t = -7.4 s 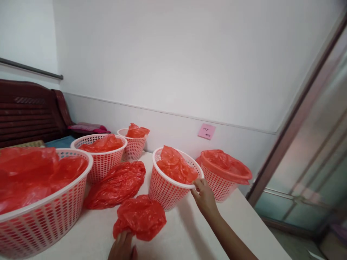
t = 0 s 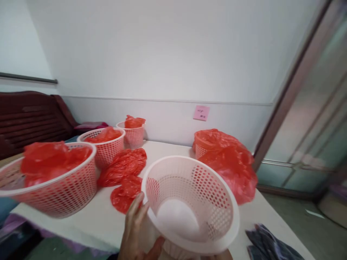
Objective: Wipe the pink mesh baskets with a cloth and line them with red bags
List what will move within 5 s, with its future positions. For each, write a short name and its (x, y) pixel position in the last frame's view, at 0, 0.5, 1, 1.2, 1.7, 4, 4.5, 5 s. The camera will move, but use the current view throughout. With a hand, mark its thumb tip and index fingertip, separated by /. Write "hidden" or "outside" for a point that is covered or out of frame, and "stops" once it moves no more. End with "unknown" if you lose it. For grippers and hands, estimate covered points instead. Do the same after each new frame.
pink mesh basket: (187, 207) (183, 206) (183, 206) (183, 206) (183, 206) (183, 206) (185, 232) outside
empty red plastic bag: (126, 194) (129, 195) (128, 201) (125, 203) (121, 214) (122, 188) (98, 227) (98, 227)
left hand: (154, 231)/(146, 204) (133, 205)/(136, 189) (113, 207)/(119, 214) (132, 225)/(133, 218) (132, 219)/(135, 214) (133, 188)/(135, 187) unknown

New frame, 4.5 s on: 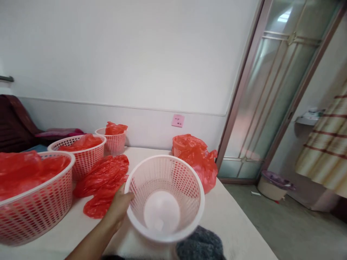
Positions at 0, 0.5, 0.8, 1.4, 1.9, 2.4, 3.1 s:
pink mesh basket: (165, 212) (167, 236) (176, 245) (167, 243) (161, 242) (157, 224) (153, 205)
blue-gray cloth: hidden hidden (156, 250) outside outside outside hidden

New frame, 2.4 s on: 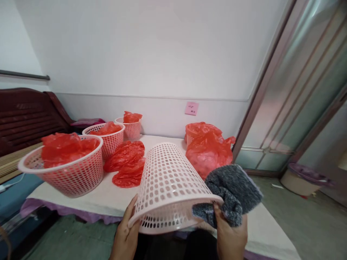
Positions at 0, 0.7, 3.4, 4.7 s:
pink mesh basket: (171, 191) (168, 178) (187, 210) (194, 204)
blue-gray cloth: (230, 194) (189, 221) (157, 208) (170, 210)
left hand: (141, 210)/(138, 194) (160, 219)/(160, 212) (147, 223)/(147, 205) (165, 198)/(155, 181)
right hand: (216, 201)/(228, 200) (191, 208)/(191, 204) (164, 221)/(156, 203) (168, 240)/(166, 214)

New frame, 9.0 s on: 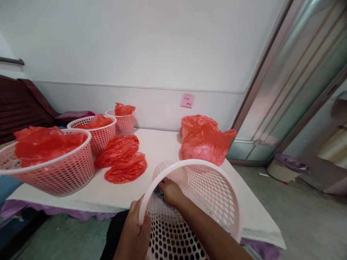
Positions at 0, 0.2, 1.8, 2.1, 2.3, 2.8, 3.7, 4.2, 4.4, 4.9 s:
pink mesh basket: (189, 212) (186, 214) (176, 194) (171, 195) (168, 197) (157, 200) (188, 192) (189, 208) (191, 209) (205, 210)
blue-gray cloth: (159, 192) hidden (151, 203) (156, 210) (155, 212) (152, 218) (164, 196) (178, 202) (158, 219) (171, 203)
left hand: (145, 211)/(151, 196) (144, 212)/(150, 194) (153, 220)/(148, 204) unknown
right hand: (163, 189)/(158, 183) (169, 173)/(168, 170) (157, 223)/(152, 213) (162, 228)/(159, 225) unknown

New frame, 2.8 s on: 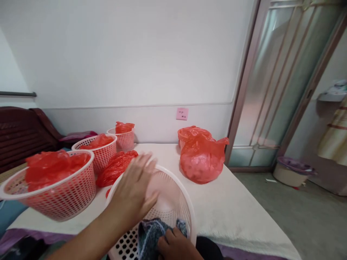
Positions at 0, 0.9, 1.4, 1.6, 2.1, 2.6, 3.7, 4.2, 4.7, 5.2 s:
pink mesh basket: (156, 213) (185, 202) (185, 218) (187, 218) (200, 219) (187, 211) (190, 222) (189, 220) (193, 210) (170, 197)
blue-gray cloth: (153, 235) (164, 209) (178, 216) (158, 234) (171, 216) (166, 204) (178, 221) (185, 226) (169, 224) (161, 225)
left hand: (152, 186)/(155, 161) (158, 215)/(157, 207) (151, 192)/(155, 183) (157, 182)/(160, 176) (168, 178)/(167, 167) (172, 239)/(164, 216) (152, 220)/(157, 200) (151, 201)/(156, 191) (167, 186)/(163, 176) (152, 226)/(159, 216)
right hand: (156, 257)/(157, 248) (161, 246)/(159, 219) (189, 236)/(182, 236) outside/(161, 254) (164, 248)/(166, 216) (161, 208)/(162, 198) (178, 203)/(176, 199) (193, 242)/(188, 246) (170, 251)/(165, 229) (157, 216)/(160, 198)

